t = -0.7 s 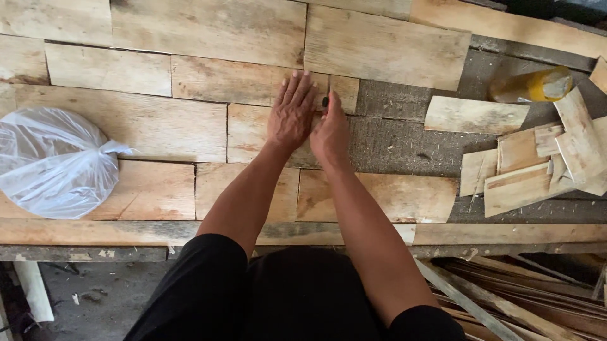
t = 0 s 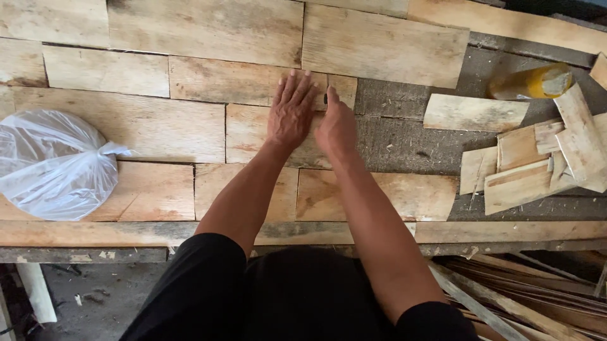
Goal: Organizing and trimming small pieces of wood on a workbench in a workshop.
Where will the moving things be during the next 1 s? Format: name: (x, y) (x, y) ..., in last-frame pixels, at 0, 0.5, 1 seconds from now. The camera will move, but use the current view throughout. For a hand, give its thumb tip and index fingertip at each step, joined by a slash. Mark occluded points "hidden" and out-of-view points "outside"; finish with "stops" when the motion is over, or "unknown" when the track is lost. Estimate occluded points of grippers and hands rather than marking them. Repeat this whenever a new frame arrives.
small dark-handled knife: (326, 99) (327, 108) (326, 120)
right hand: (325, 123)/(333, 87) (322, 135)/(334, 97) (323, 148)/(332, 110)

